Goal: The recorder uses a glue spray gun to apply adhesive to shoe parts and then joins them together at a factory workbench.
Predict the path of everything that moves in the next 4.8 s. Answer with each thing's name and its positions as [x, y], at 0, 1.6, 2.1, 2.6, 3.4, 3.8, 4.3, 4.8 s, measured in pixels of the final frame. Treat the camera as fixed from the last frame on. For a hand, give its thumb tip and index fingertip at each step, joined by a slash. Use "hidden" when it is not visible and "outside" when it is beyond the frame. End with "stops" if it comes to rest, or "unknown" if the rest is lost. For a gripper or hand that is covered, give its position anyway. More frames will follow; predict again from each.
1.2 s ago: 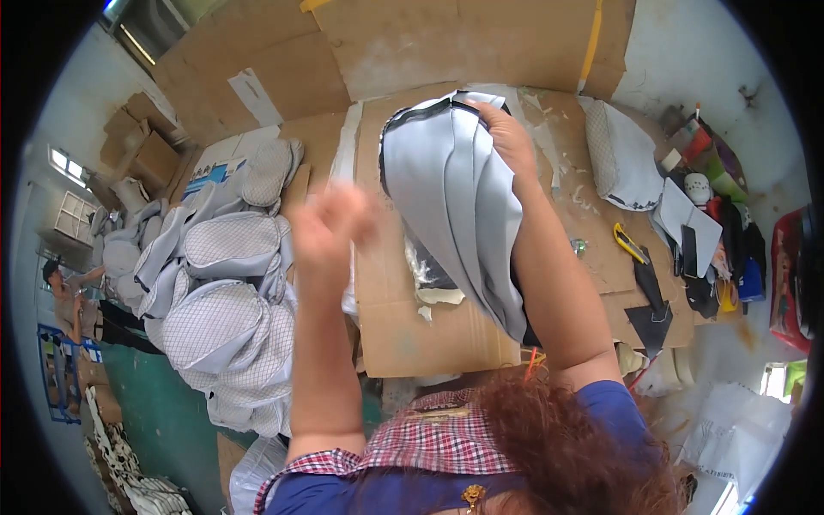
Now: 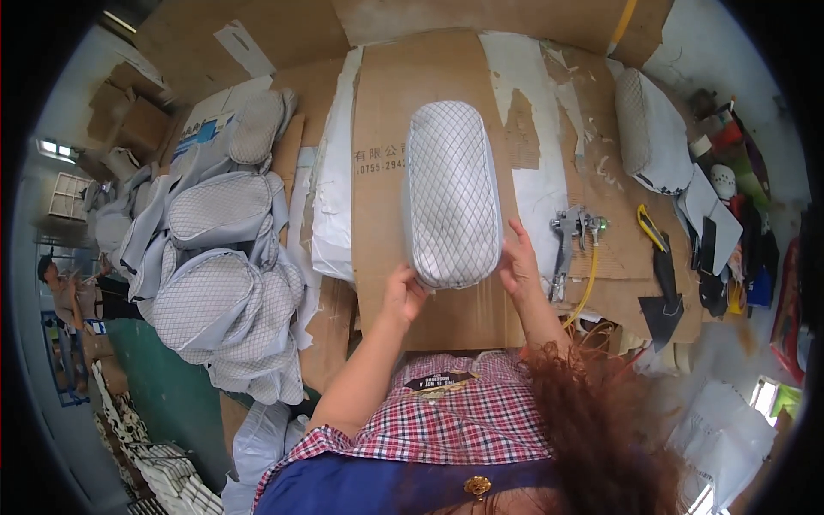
metal glue spray gun: [569, 234] [569, 234] [569, 234] [560, 229] [623, 328] [615, 405] [588, 489] outside
grey quilted shoe upper: [452, 193] [445, 179] [490, 168] [473, 195] [447, 215] [424, 233] [408, 254] [408, 254]
left hand: [413, 262]/[421, 247] [391, 156]/[396, 159] [478, 175]/[457, 139] [499, 162]/[471, 122] [480, 274]/[476, 229] [473, 311]/[477, 271] [342, 325]/[345, 318] [339, 320]/[342, 316]
right hand: [501, 238]/[509, 219] [466, 125]/[459, 120] [522, 161]/[518, 160] [561, 232]/[576, 213] [575, 399]/[594, 352] [533, 473]/[563, 437] outside/[560, 496] outside/[593, 514]

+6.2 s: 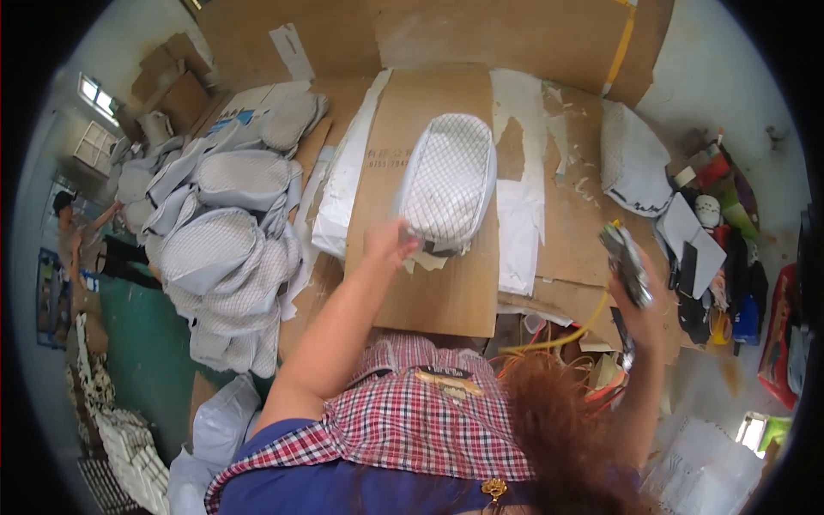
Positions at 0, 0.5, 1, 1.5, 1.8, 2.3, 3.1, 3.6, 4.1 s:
metal glue spray gun: [626, 263] [521, 241] [521, 241] [521, 241] [521, 241] [521, 241] [521, 241] [521, 241] [533, 241]
grey quilted shoe upper: [447, 182] [457, 150] [354, 55] [225, 117] [246, 121] stops
grey quilted shoe upper: hidden hidden [415, 140] [341, 120] [337, 80] [362, 64] [434, 169] [444, 158] [448, 157]
left hand: [404, 221]/[406, 222] [417, 166]/[418, 168] [287, 21]/[292, 22] [173, 126]/[177, 124] [321, 155]/[329, 157] [425, 139]/[448, 125] [414, 228]/[419, 229] [434, 206]/[426, 179] [485, 192]/[478, 160]
right hand: [616, 278]/[628, 241] [463, 219]/[458, 199] [531, 193]/[525, 182] [482, 146]/[484, 133] [412, 49]/[409, 45] [487, 145]/[495, 129] [464, 279]/[467, 275] [449, 287]/[448, 284] [531, 272]/[543, 242]

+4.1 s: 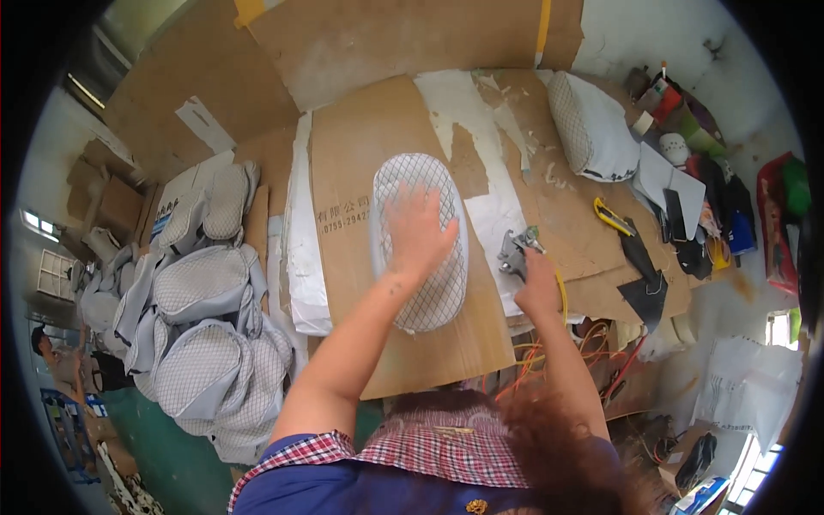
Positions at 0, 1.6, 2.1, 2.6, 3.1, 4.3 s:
metal glue spray gun: [519, 252] [523, 379] [539, 398] [604, 392] [526, 450] outside
grey quilted shoe upper: [420, 242] [331, 182] [372, 228] [402, 276] [385, 281] [385, 281]
left hand: [454, 225]/[433, 191] [348, 236]/[344, 211] [375, 247]/[368, 220] [420, 315]/[406, 287] [336, 394]/[336, 388] [348, 405]/[350, 407]
right hand: [526, 283]/[528, 248] [518, 387]/[515, 391] [528, 400]/[534, 399] [594, 417]/[606, 410] [504, 477]/[525, 431] outside

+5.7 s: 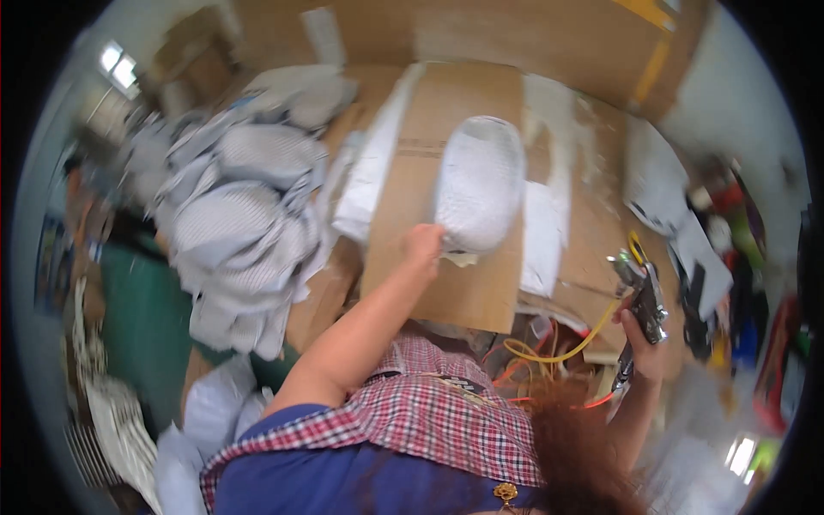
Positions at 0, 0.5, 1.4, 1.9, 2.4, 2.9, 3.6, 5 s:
metal glue spray gun: [641, 292] [570, 248] [570, 248] [570, 248] [570, 248] [570, 248] [573, 238] [589, 341]
grey quilted shoe upper: [479, 184] [496, 148] [271, 53] [244, 104] stops
grey quilted shoe upper: hidden hidden [486, 113] [452, 57] [494, 139] [476, 194] stops
left hand: [443, 230]/[444, 231] [471, 164]/[474, 165] [219, 39]/[226, 37] [344, 104]/[354, 104] [453, 154]/[471, 148] [427, 239]/[434, 237] [406, 200]/[400, 196] [344, 192]/[343, 188]
right hand: [624, 313]/[641, 278] [524, 217]/[506, 201] [563, 116]/[544, 101] [495, 17]/[486, 17] [531, 195]/[527, 185] [484, 266]/[479, 262] [551, 262]/[568, 245] [570, 363]/[595, 312]

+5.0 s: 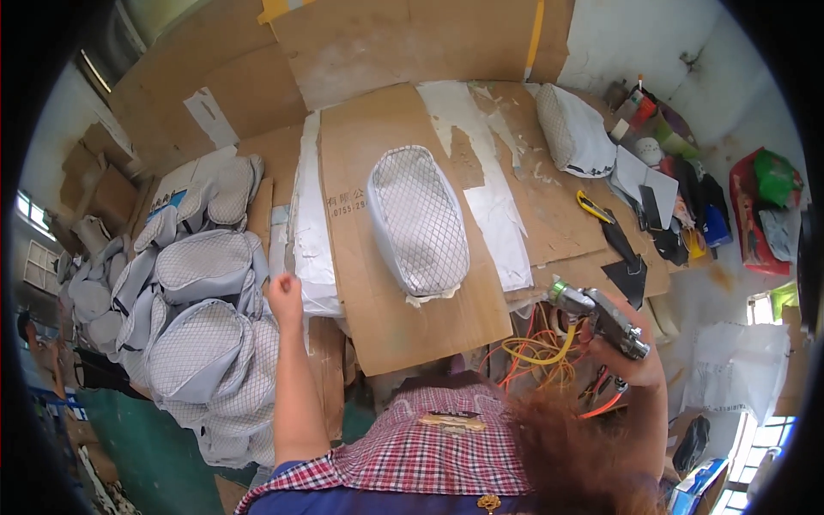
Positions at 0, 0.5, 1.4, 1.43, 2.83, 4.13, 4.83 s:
metal glue spray gun: [601, 317] [613, 400] [627, 460] [625, 453] [512, 240] stops
grey quilted shoe upper: [418, 221] [418, 221] [418, 221] [418, 221] [412, 185] [186, 354] [186, 354]
grey quilted shoe upper: hidden hidden hidden hidden hidden [329, 98] [409, 217]
left hand: [296, 279]/[293, 275] [314, 342]/[311, 336] [321, 361]/[320, 355] [322, 358]/[322, 353] [389, 221]/[390, 223] [323, 206]/[337, 198] [400, 287]/[402, 281]
right hand: [594, 341]/[594, 290] [590, 433]/[610, 381] [605, 494]/[627, 438] [603, 495]/[622, 437] [447, 249]/[442, 245] [361, 15]/[345, 13] [469, 286]/[459, 281]

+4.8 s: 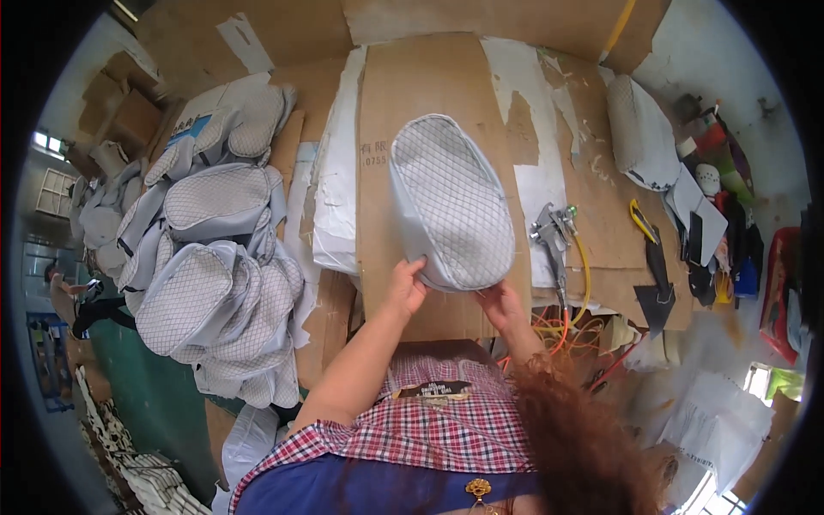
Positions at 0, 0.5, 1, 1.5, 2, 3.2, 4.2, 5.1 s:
metal glue spray gun: [552, 232] [552, 232] [552, 232] [547, 227] [615, 317] outside [662, 335] [576, 247]
grey quilted shoe upper: [451, 202] [454, 194] [469, 195] [487, 193] [454, 228] [387, 313] [459, 257] [407, 64]
left hand: [421, 258]/[425, 250] [395, 244]/[398, 240] [403, 275]/[407, 270] [470, 193]/[459, 160] [476, 253]/[460, 219] [360, 363]/[357, 352] [435, 269]/[433, 271] [329, 40]/[323, 45]
right hand: [495, 272]/[485, 263] [505, 248]/[503, 246] [470, 262]/[461, 260] [545, 261]/[551, 228] [603, 347]/[603, 306] outside/[594, 496] [646, 343]/[653, 304] [492, 84]/[477, 79]

